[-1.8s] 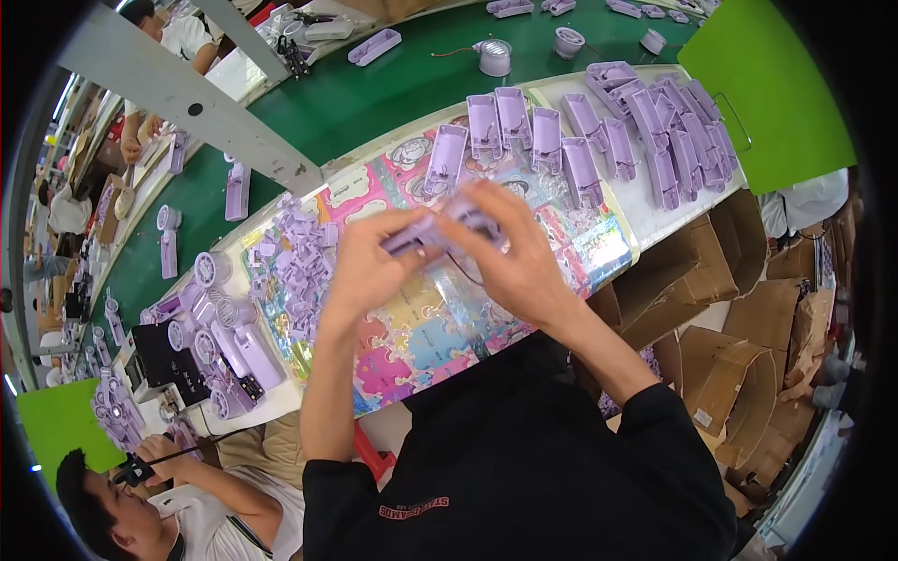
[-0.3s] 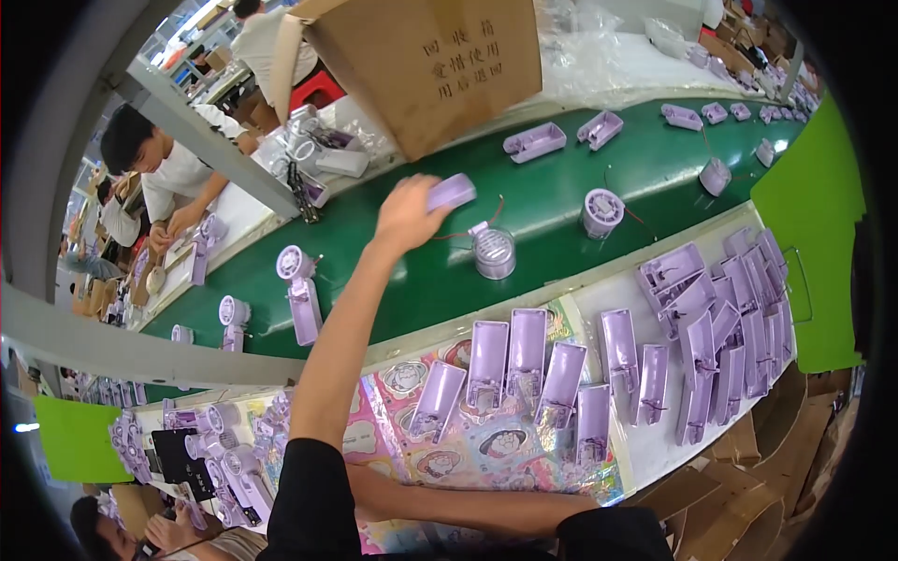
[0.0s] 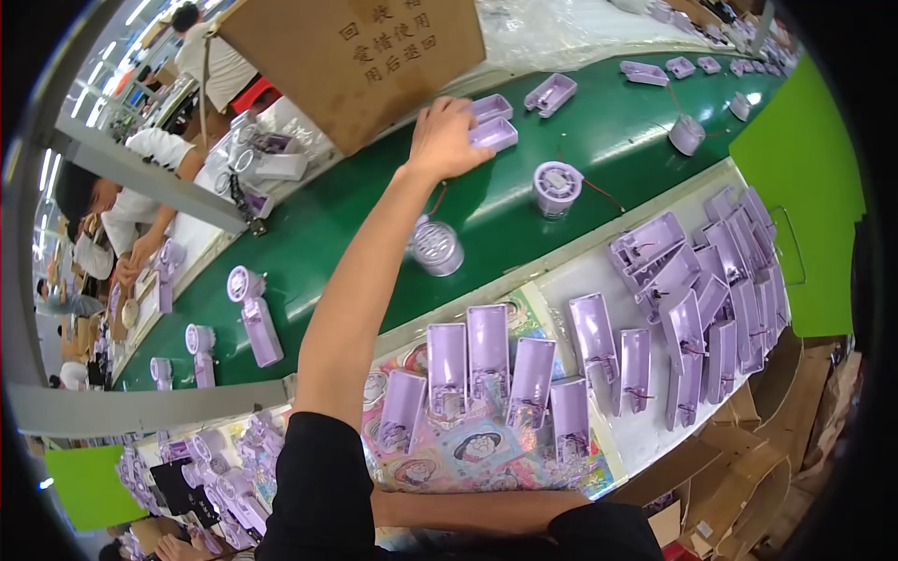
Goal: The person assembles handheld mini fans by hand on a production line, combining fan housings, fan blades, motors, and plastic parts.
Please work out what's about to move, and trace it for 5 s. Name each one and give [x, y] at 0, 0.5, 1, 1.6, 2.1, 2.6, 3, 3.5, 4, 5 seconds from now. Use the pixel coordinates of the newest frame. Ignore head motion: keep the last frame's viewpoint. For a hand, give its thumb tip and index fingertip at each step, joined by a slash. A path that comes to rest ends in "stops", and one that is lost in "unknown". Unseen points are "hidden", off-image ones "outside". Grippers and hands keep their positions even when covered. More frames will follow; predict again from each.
purple handle shell: [488, 136] [400, 172] [356, 399] [379, 409] stops
purple handle shell: [485, 111] [376, 161] [323, 392] [349, 415] [349, 415] [349, 415] [349, 415] [349, 415] [349, 415] [360, 436]
round purple fan head with wires: [436, 248] [436, 248] [436, 248] [410, 263] [288, 521] [322, 540] [381, 549] [390, 557] [391, 560] [475, 513]
small purple hinge piece: hidden hidden hidden hidden hidden [390, 450] [415, 517] [418, 507] [422, 521] [452, 490]
left hand: [486, 155]/[474, 126] [406, 192]/[384, 147] [383, 397]/[340, 357] [435, 275]/[429, 234] [304, 528]/[259, 471] [313, 532]/[312, 500] [396, 541]/[365, 514] [391, 544]/[388, 517] [399, 544]/[395, 539] [358, 437]/[351, 410]
right hand: [328, 518]/[303, 500] [324, 509]/[314, 494] [332, 504]/[322, 496] [324, 503]/[314, 489] [324, 478]/[302, 467] [373, 482]/[366, 466] [404, 548]/[396, 532] [405, 535]/[403, 515] [413, 550]/[409, 532] [463, 526]/[458, 499]

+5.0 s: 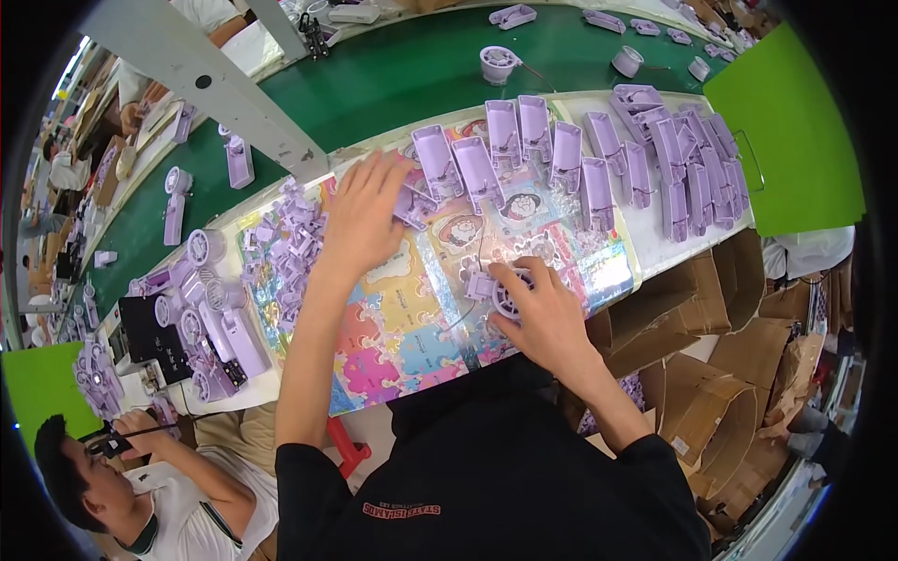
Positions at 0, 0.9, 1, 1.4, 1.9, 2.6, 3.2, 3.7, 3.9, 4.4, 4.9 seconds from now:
purple handle shell: [404, 201] [438, 288] [440, 290] [437, 271] [351, 117] [316, 120] stops
round purple fan head with wires: [514, 292] [506, 287] [505, 287] [494, 257] [363, 70] [313, 80] stops
round purple fan head with wires: [497, 65] [497, 65] [497, 65] [497, 65] [497, 65] [497, 65] [368, 260] [327, 345] [322, 338] [352, 327] [421, 331]
small purple hinge piece: [480, 286] [470, 290] [471, 289] [460, 262] [356, 94] [316, 102] stops
small purple hinge piece: hidden hidden hidden hidden hidden hidden hidden hidden [372, 229] [427, 289] [453, 296]
left hand: [394, 215]/[404, 167] [447, 310]/[454, 260] [456, 307]/[459, 264] [457, 269]/[455, 244] [359, 95]/[342, 109] [447, 69]/[442, 33] [430, 278]/[424, 236] [380, 344]/[365, 313] [375, 335]/[358, 304] [400, 331]/[380, 282] [456, 334]/[430, 301]
right hand: [497, 317]/[500, 266] [501, 300]/[492, 257] [503, 300]/[490, 257] [499, 274]/[496, 231] [460, 285]/[463, 269] [462, 284]/[467, 270] [466, 281]/[467, 263] [353, 243]/[340, 219] [377, 240]/[375, 214] [436, 301]/[415, 266] [457, 306]/[450, 285]

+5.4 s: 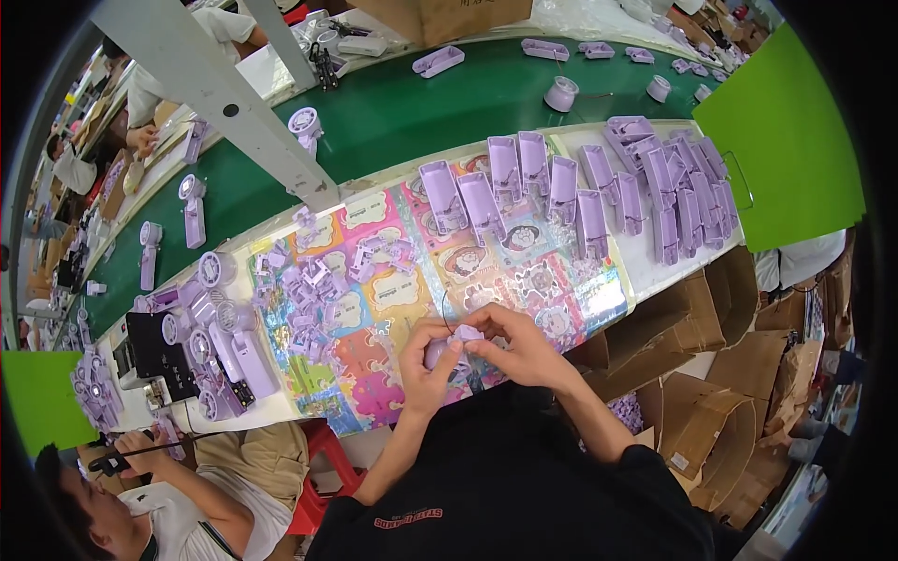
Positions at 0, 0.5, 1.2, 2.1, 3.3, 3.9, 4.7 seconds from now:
round purple fan head with wires: [443, 353] [510, 316] [518, 297] [525, 285] [539, 332] [520, 322] [515, 320]
purple handle shell: [438, 62] [438, 62] [420, 66] [413, 293] [453, 320] [447, 326] [451, 328]
small purple hinge piece: [467, 334] [519, 281] [529, 263] [532, 258] [502, 346] [487, 330] [479, 325]
left hand: [458, 341]/[454, 333] [464, 256]/[451, 233] [417, 83]/[401, 50] [422, 315]/[376, 284] [441, 341]/[451, 290] [450, 355]/[452, 304] [472, 342]/[461, 318]
right hand: [468, 344]/[464, 323] [517, 272]/[508, 269] [531, 259]/[532, 262] [515, 288]/[539, 255] [536, 359]/[504, 326] [527, 342]/[497, 311] [526, 341]/[484, 303]

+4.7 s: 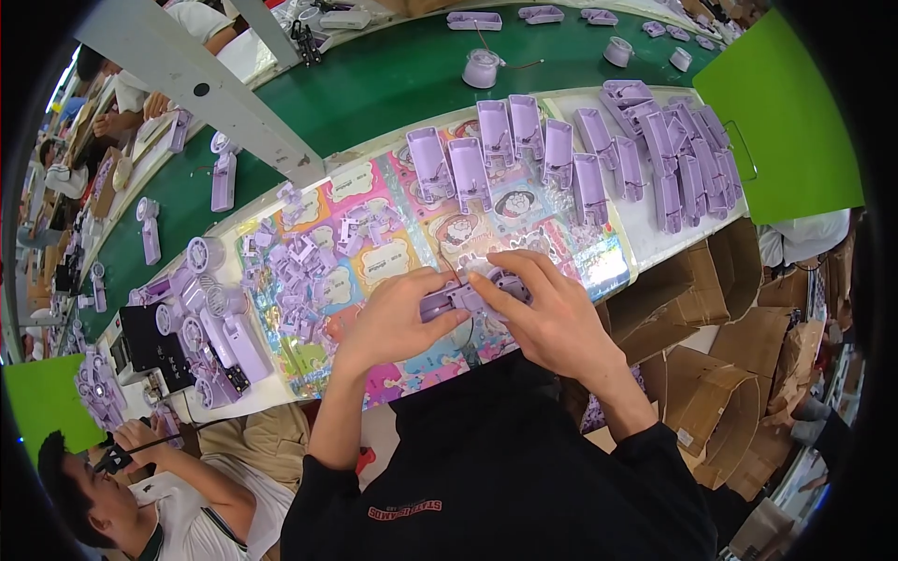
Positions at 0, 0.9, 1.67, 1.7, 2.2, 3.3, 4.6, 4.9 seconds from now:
round purple fan head with wires: [508, 290] [525, 275] [374, 87] [374, 76] [340, 67] [298, 64] stops
round purple fan head with wires: [481, 69] [481, 69] [481, 69] [481, 69] [481, 69] [415, 209] [467, 318] [460, 314]
purple handle shell: [441, 302] [459, 293] [352, 156] [349, 141] [334, 107] [313, 102] stops
small purple hinge piece: [469, 297] [486, 287] [359, 128] [357, 115] [336, 90] [307, 89] stops
small purple hinge piece: hidden hidden hidden hidden [462, 263] [470, 260] [481, 278] [475, 290]
left hand: [465, 316]/[453, 290] [472, 298]/[470, 277] [353, 142]/[344, 136] [354, 127]/[346, 124] [344, 99]/[318, 99] [385, 166]/[418, 174] [462, 285]/[465, 279] [455, 294]/[455, 287]
right hand: [522, 314]/[476, 274] [534, 307]/[488, 273] [401, 238]/[391, 215] [403, 240]/[394, 217] [454, 285]/[453, 264] [472, 267]/[483, 248] [478, 293]/[480, 266] [473, 302]/[471, 278]

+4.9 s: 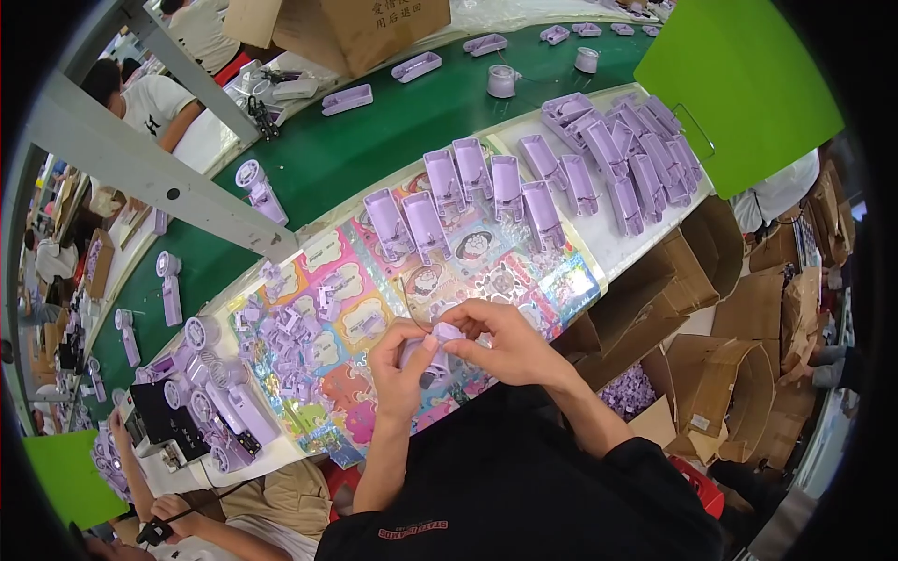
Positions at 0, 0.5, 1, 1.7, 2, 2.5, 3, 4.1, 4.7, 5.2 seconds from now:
purple handle shell: [389, 224] [389, 224] [385, 244] [410, 296] [413, 308] [416, 304] [329, 194] [266, 205] stops
round purple fan head with wires: [425, 362] [473, 352] [494, 328] [479, 303] [478, 302] [473, 299] [337, 133] [236, 203] stops
purple handle shell: [347, 100] [347, 100] [347, 100] [347, 100] [347, 100] [347, 100] [347, 100] [331, 110] [385, 86] [359, 225]
purple handle shell: [417, 66] [417, 66] [417, 66] [417, 66] [417, 66] [417, 66] [417, 66] [417, 66] [401, 49] [338, 215]
small purple hinge piece: [448, 334] [473, 314] [464, 317] [444, 301] [440, 304] [441, 298] [332, 160] hidden hidden [240, 223]
left hand: [431, 341]/[429, 334] [411, 282]/[410, 259] [370, 256]/[376, 220] [403, 317]/[422, 264] [418, 326]/[434, 277] [438, 314]/[435, 282] [336, 165]/[330, 168] [319, 152]/[316, 143] [371, 127]/[359, 123] [357, 233]/[338, 238]
right hand: [446, 346]/[442, 324] [471, 312]/[464, 302] [482, 347]/[487, 304] [474, 321]/[470, 273] [476, 318]/[464, 275] [480, 313]/[457, 276] [385, 354]/[369, 338] [376, 342]/[361, 324] [369, 346]/[360, 327] [377, 344]/[366, 326]

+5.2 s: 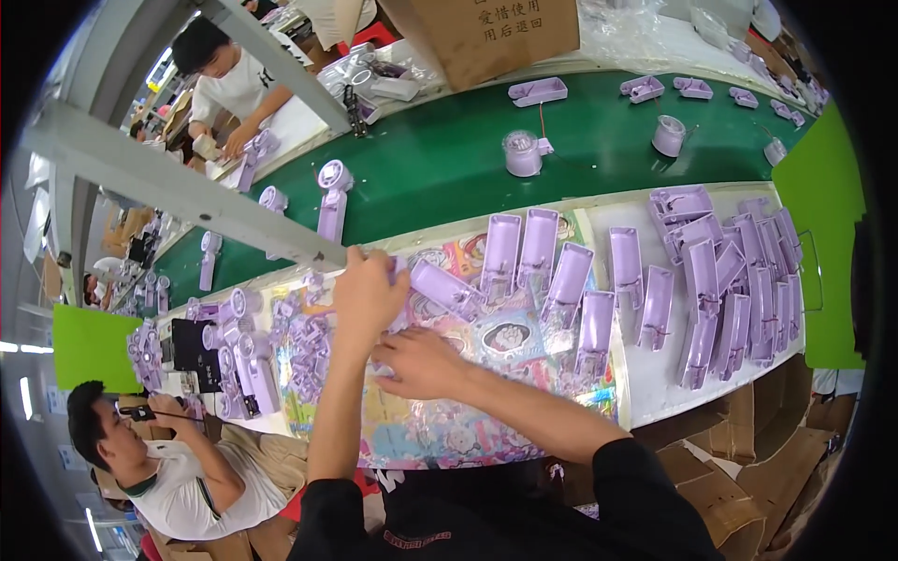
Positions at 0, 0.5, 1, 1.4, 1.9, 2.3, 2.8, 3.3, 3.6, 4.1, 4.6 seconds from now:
round purple fan head with wires: [523, 153] [523, 153] [523, 153] [523, 153] [523, 153] [476, 168] [387, 314] [378, 406] [389, 421] [396, 428] [404, 430]
purple handle shell: [394, 273] [431, 286] stops
purple handle shell: [365, 266] [397, 285] stops
purple handle shell: [537, 91] [537, 91] [527, 93] [422, 146] [412, 262] [420, 255] [429, 248] stops
left hand: [404, 270]/[386, 267] [446, 208]/[413, 213] [515, 108]/[515, 76] [421, 167]/[410, 117] [422, 273]/[395, 238] [495, 169]/[500, 136] [399, 272]/[416, 255] [386, 389]/[419, 383] [397, 406]/[420, 386] [427, 410]/[428, 402] [426, 397]/[422, 383]
right hand: [384, 380]/[383, 359] [386, 383]/[384, 362] [375, 384]/[368, 368] [383, 383]/[373, 362] [432, 379]/[426, 358] [495, 374]/[490, 355] [512, 358]/[519, 338] [443, 419]/[425, 396] [435, 409]/[425, 390] [435, 418]/[437, 396] [445, 411]/[446, 389]

